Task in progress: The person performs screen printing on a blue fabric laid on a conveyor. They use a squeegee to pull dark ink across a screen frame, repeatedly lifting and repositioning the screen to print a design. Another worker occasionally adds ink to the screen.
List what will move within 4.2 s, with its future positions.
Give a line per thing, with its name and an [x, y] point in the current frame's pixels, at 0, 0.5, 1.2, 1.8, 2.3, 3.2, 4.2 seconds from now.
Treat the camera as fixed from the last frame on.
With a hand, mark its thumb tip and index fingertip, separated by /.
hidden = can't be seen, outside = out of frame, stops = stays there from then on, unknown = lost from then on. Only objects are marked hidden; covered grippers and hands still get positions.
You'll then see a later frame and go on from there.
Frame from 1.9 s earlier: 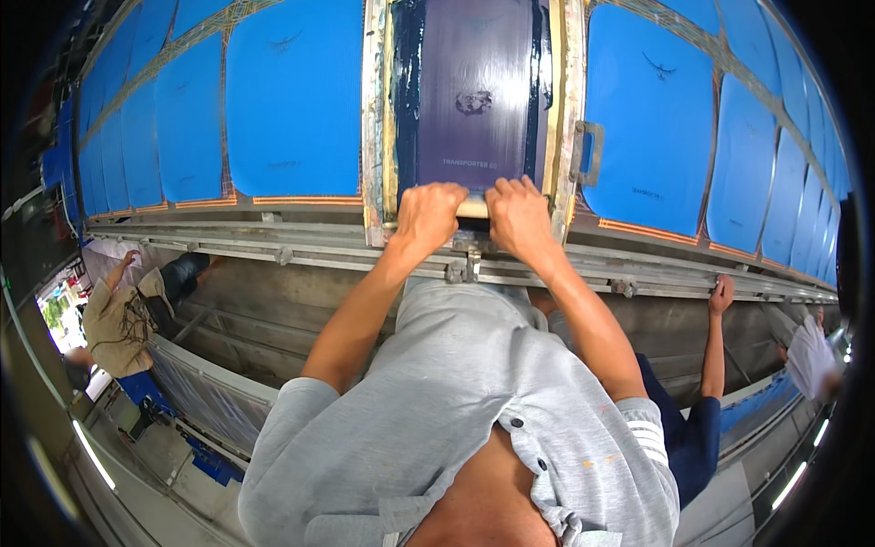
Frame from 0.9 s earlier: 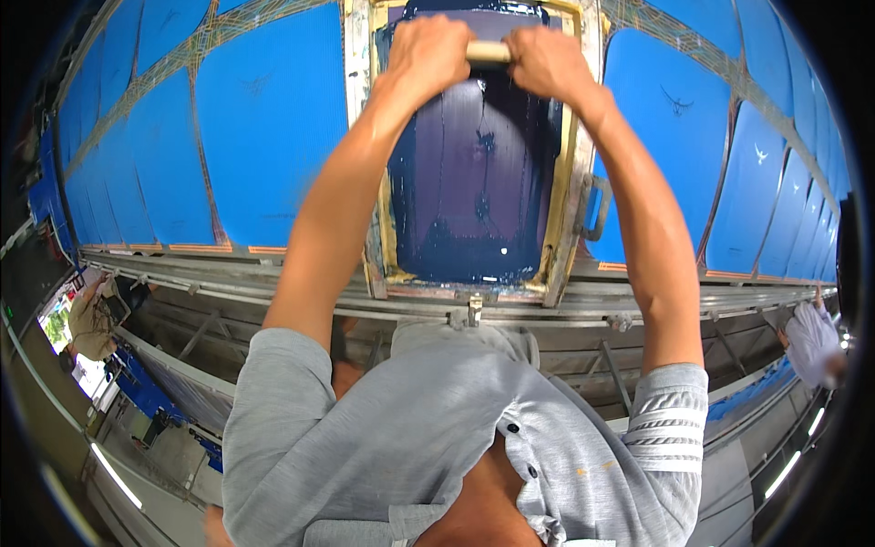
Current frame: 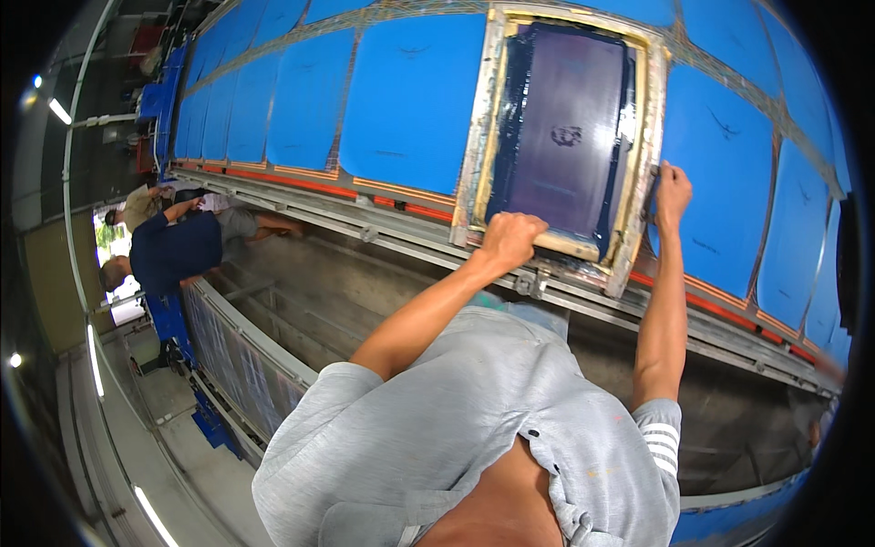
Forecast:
screen printing frame with purple mesh: [566, 134] [446, 108] [437, 120] [442, 120] [435, 110] [413, 110] [416, 114]
wooden-handled squeegee: [550, 241] [435, 211] [404, 218] [383, 225] [384, 226] [377, 234] [374, 235]
left hand: [523, 238]/[543, 227] [410, 214]/[429, 197] [375, 211]/[399, 201] [366, 213]/[381, 203] [367, 216]/[380, 205] [371, 229]/[377, 219] [365, 251]/[369, 213]
right hand: [667, 162]/[667, 167] [563, 124]/[563, 127] [537, 144]/[535, 153] [518, 139]/[517, 149] [517, 137]/[518, 142] [503, 155]/[508, 153] [500, 147]/[508, 143]

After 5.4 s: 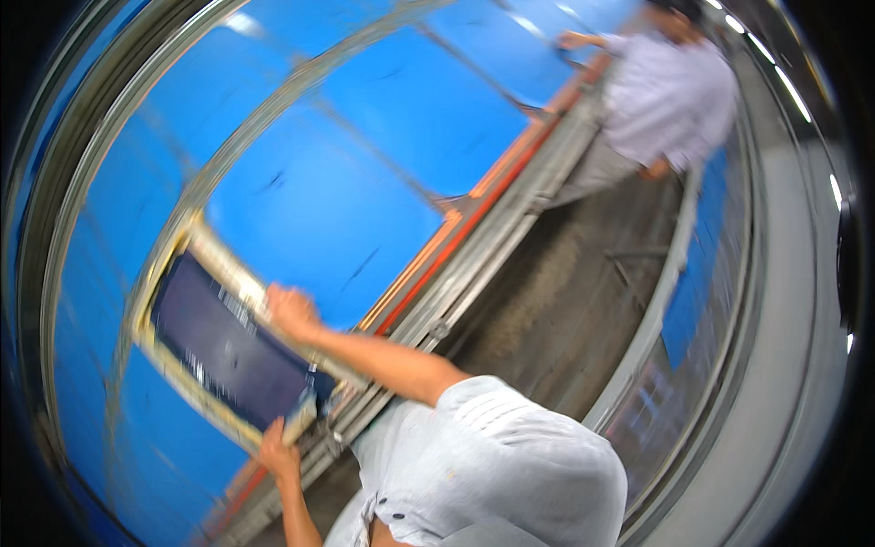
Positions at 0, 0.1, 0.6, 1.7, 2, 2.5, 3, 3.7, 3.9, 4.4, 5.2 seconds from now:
screen printing frame with purple mesh: [232, 349] [233, 320] [228, 356] [233, 352] [233, 352] [233, 352] [233, 352] [233, 352] [224, 354] [221, 350] [227, 369]
wooden-handled squeegee: [295, 421] [298, 405] [315, 417] [163, 298] [236, 373] [267, 388] [161, 276] [292, 407] [293, 412] [284, 417] [279, 423]
left hand: [285, 440]/[280, 417] [289, 427]/[283, 406] [308, 429]/[297, 414] [159, 317]/[162, 309] [228, 386]/[231, 370] [260, 404]/[262, 393] [156, 302]/[159, 287] [282, 418]/[282, 403] [289, 432]/[281, 414] [272, 441]/[269, 419] [274, 434]/[271, 421]
right hand: [277, 289]/[281, 290] [283, 274]/[288, 271] [268, 276]/[273, 271] [176, 286]/[176, 282] [247, 358]/[248, 356] [277, 373]/[275, 372] [171, 265]/[170, 265] [301, 392]/[294, 388] [272, 384]/[260, 358] [246, 296]/[257, 298] [256, 313]/[267, 315]

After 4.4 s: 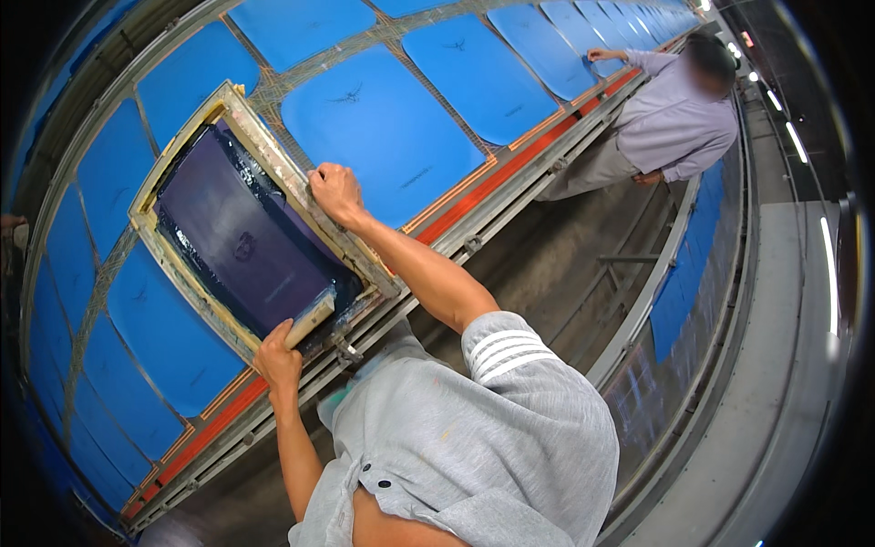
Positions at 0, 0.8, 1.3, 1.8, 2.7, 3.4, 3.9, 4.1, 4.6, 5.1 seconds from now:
screen printing frame with purple mesh: [253, 235] [240, 274] [242, 277] [242, 283] [242, 283] [242, 283] [242, 283] [242, 283] [236, 287] [221, 273]
wooden-handled squeegee: [304, 323] [285, 341] [292, 353] [224, 272] [242, 297] [214, 252] [198, 228] [233, 286] [282, 342] [272, 343]
left hand: [281, 349]/[285, 321] [274, 354]/[276, 339] [282, 364]/[280, 348] [216, 284]/[214, 267] [231, 308]/[238, 298] [203, 267]/[208, 261] [187, 245]/[194, 235] [223, 299]/[228, 292] [273, 354]/[275, 341] [269, 355]/[268, 349]
right hand: [312, 175]/[317, 185] [296, 215]/[305, 222] [295, 217]/[304, 220] [262, 220]/[266, 205] [251, 285]/[249, 285] [225, 241]/[225, 240] [209, 219]/[209, 218] [246, 274]/[242, 274] [277, 262]/[279, 240] [280, 210]/[290, 220]

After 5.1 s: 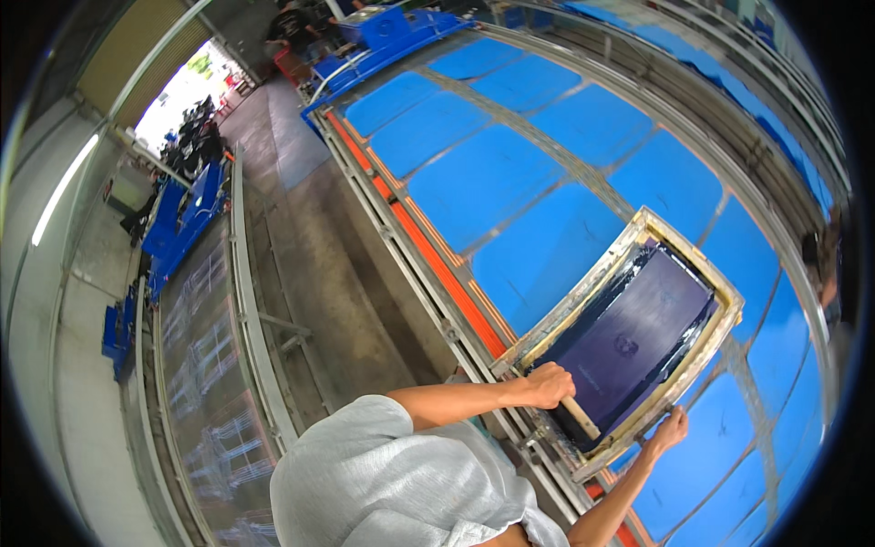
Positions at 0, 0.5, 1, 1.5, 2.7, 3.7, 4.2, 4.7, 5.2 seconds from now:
screen printing frame with purple mesh: [629, 339] [623, 329] [609, 325] [615, 324] [615, 324] [615, 324] [623, 337] [603, 295] [545, 241]
wooden-handled squeegee: [569, 403] [552, 397] [531, 394] [658, 287] [581, 365] [600, 343] [553, 396] [543, 362] [491, 292]
left hand: [555, 397]/[560, 397] [537, 387]/[554, 386] [522, 379]/[538, 379] [645, 274]/[653, 279] [568, 348]/[573, 353] [587, 325]/[598, 334] [541, 382]/[546, 384] [527, 353]/[532, 352] [480, 285]/[480, 284]
right hand: [679, 405]/[667, 413] [672, 402]/[662, 408] [663, 395]/[657, 399] [691, 308]/[706, 305] [596, 382]/[594, 380] [615, 362]/[614, 357] [659, 401]/[668, 402] [675, 366]/[668, 374] [613, 309]/[604, 321]

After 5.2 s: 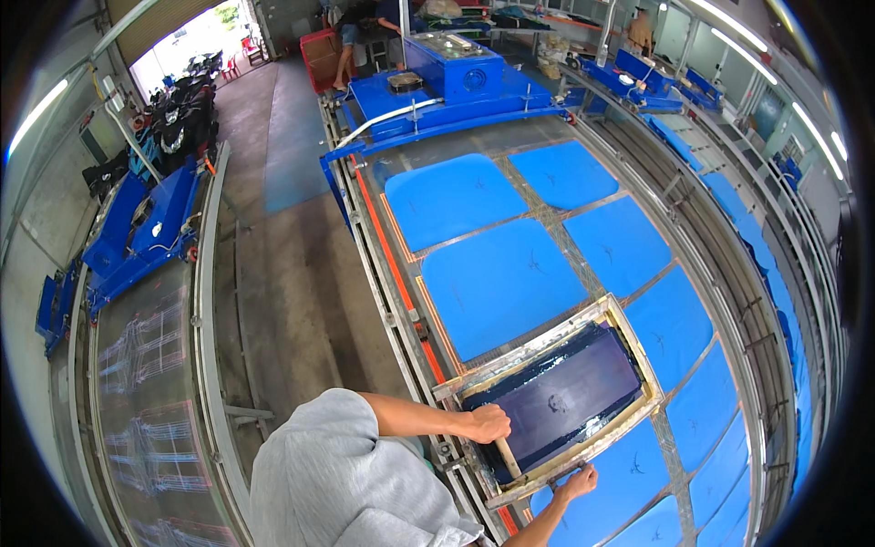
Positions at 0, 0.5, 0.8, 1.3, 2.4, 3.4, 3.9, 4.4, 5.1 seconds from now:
screen printing frame with purple mesh: [558, 401] [551, 397] [547, 395] [552, 391] [552, 391] [552, 391] [552, 391] [546, 391] [508, 300]
wooden-handled squeegee: [502, 444] [499, 433] [483, 437] [554, 392] [500, 427] [617, 353] [492, 433] [490, 435] [445, 337]
left hand: [492, 435]/[492, 435] [490, 424]/[489, 424] [476, 429]/[474, 427] [551, 384]/[554, 385] [494, 412]/[499, 415] [606, 342]/[608, 344] [486, 416]/[495, 421] [478, 426]/[481, 426] [440, 331]/[439, 333]
right hand: [592, 465]/[581, 470] [587, 456]/[580, 458] [586, 453]/[580, 456] [587, 455]/[587, 457] [509, 444]/[512, 438] [621, 372]/[619, 369] [500, 447]/[504, 443] [586, 452]/[581, 454] [552, 376]/[544, 379]

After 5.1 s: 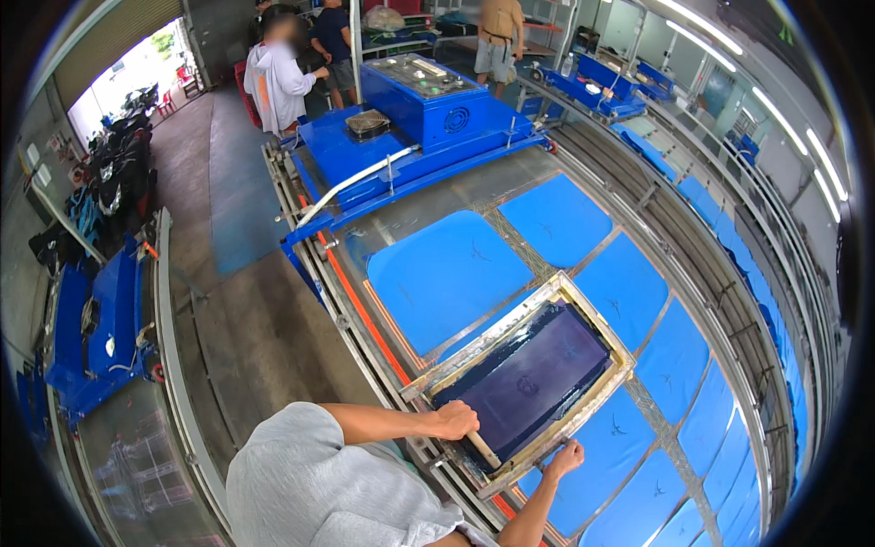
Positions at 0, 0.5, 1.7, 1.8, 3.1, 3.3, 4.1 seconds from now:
wooden-handled squeegee: [472, 435] [463, 423] [540, 356] [547, 352] [483, 401] [535, 361] [505, 382]
left hand: [466, 431]/[463, 432] [455, 414]/[455, 415] [532, 345]/[535, 348] [538, 341]/[540, 344] [471, 388]/[475, 391] [523, 349]/[527, 353] [494, 369]/[501, 374]
right hand: [575, 440]/[567, 443] [562, 430]/[556, 432] [573, 399]/[584, 399] [576, 388]/[589, 387] [494, 416]/[494, 413] [545, 376]/[544, 375] [518, 396]/[516, 393]

